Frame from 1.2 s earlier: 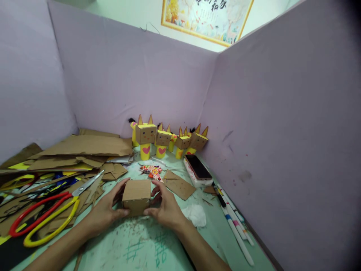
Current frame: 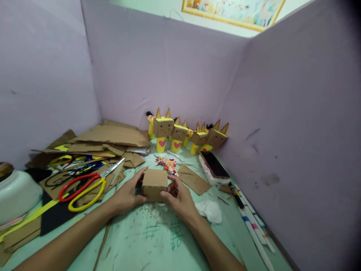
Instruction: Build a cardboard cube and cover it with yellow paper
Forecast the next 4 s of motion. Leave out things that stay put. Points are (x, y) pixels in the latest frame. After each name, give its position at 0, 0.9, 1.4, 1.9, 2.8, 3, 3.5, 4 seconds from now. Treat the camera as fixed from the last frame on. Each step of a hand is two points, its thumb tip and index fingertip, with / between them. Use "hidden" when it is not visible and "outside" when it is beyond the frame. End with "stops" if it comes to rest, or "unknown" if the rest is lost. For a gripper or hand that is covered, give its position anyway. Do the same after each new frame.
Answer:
stack of large cardboard sheets: (113, 135) (113, 135) (113, 135) (113, 135) (103, 130) (102, 129) (117, 136) (114, 130)
left hand: (148, 199)/(148, 168) (134, 172)/(135, 164) (52, 142)/(53, 144) (114, 168)/(118, 173) (113, 169)/(117, 173) (103, 161)/(103, 153) (82, 156)/(82, 153) (86, 157)/(82, 151)
right hand: (161, 198)/(166, 178) (196, 173)/(195, 189) (192, 177)/(193, 172) (170, 149)/(168, 145) (104, 129)/(100, 126) (103, 131)/(98, 132) (97, 161)/(92, 145) (94, 143)/(93, 135)

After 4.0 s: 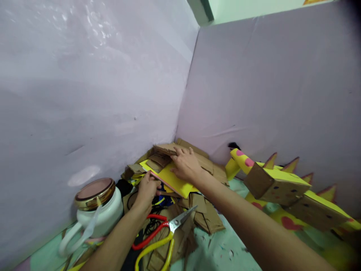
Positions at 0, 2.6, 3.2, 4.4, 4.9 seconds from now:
yellow paper rectangle: (175, 180) outside outside outside outside
stack of large cardboard sheets: (191, 157) (190, 169) stops

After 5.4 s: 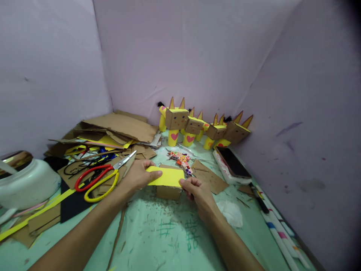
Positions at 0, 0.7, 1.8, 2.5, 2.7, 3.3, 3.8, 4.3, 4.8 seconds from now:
yellow paper rectangle: (166, 177) (166, 177) hidden (180, 185) (179, 195) (182, 174) (186, 177) (185, 177) (183, 180)
right hand: (179, 179)/(186, 190) (179, 179)/(186, 189) (185, 175)/(188, 185) (180, 185)/(177, 186) (183, 193)/(176, 191) (192, 203)/(176, 177) (183, 185)/(181, 186) (182, 184)/(180, 189) (179, 185)/(178, 192)

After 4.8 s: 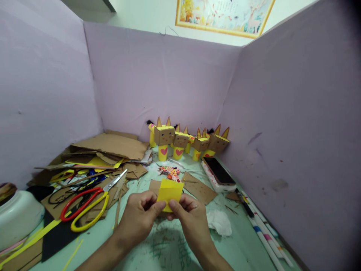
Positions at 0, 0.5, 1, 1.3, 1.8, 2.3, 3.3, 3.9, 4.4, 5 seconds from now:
yellow paper rectangle: (170, 194) (173, 199) (169, 199) (165, 197) (162, 188) (162, 192) (158, 187) (163, 213) (166, 214) (172, 224)
left hand: (165, 200)/(152, 213) (167, 207)/(154, 218) (166, 210)/(159, 219) (162, 206)/(147, 213) (155, 190)/(146, 199) (152, 187)/(142, 197) (154, 187)/(152, 189) (164, 204)/(164, 206) (161, 202)/(164, 202) (165, 205)/(168, 206)
right hand: (167, 200)/(167, 206) (169, 198)/(167, 201) (176, 193)/(175, 198) (173, 196)/(173, 199) (169, 187)/(176, 194) (168, 191)/(175, 198) (171, 195)/(175, 203) (166, 203)/(170, 204) (170, 203)/(170, 199) (167, 207)/(172, 203)

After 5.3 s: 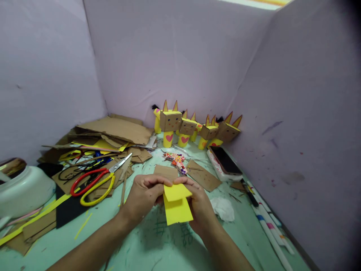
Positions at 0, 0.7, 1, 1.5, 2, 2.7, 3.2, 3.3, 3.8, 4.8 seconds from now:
yellow paper rectangle: (178, 202) (176, 200) (174, 202) (173, 203) (175, 210) (176, 208) (175, 208) (175, 206) (175, 215) (166, 175)
left hand: (167, 187)/(173, 189) (168, 186)/(173, 180) (174, 185)/(168, 195) (170, 184)/(166, 198) (174, 188)/(167, 199) (177, 190)/(171, 196) (177, 186)/(167, 198) (175, 187)/(167, 197) (171, 193)/(162, 205) (157, 172)/(152, 178)
right hand: (178, 188)/(176, 183) (173, 185)/(173, 185) (171, 186)/(173, 190) (171, 187)/(174, 194) (174, 185)/(178, 199) (173, 187)/(178, 198) (174, 184)/(173, 195) (174, 184)/(173, 196) (173, 186)/(176, 202) (175, 177)/(178, 176)

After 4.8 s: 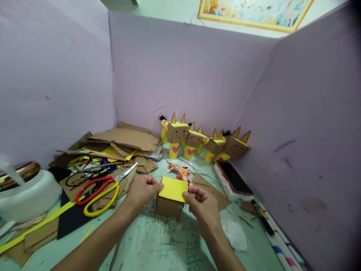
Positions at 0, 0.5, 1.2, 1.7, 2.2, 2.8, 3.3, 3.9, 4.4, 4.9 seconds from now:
left hand: (164, 185)/(159, 191) (165, 187)/(158, 192) (164, 189)/(157, 190) (166, 190)/(157, 190) (166, 190)/(157, 189) (165, 190)/(158, 190) (163, 190)/(157, 191) (165, 191)/(158, 190) (163, 190)/(157, 186) (164, 190)/(166, 183)

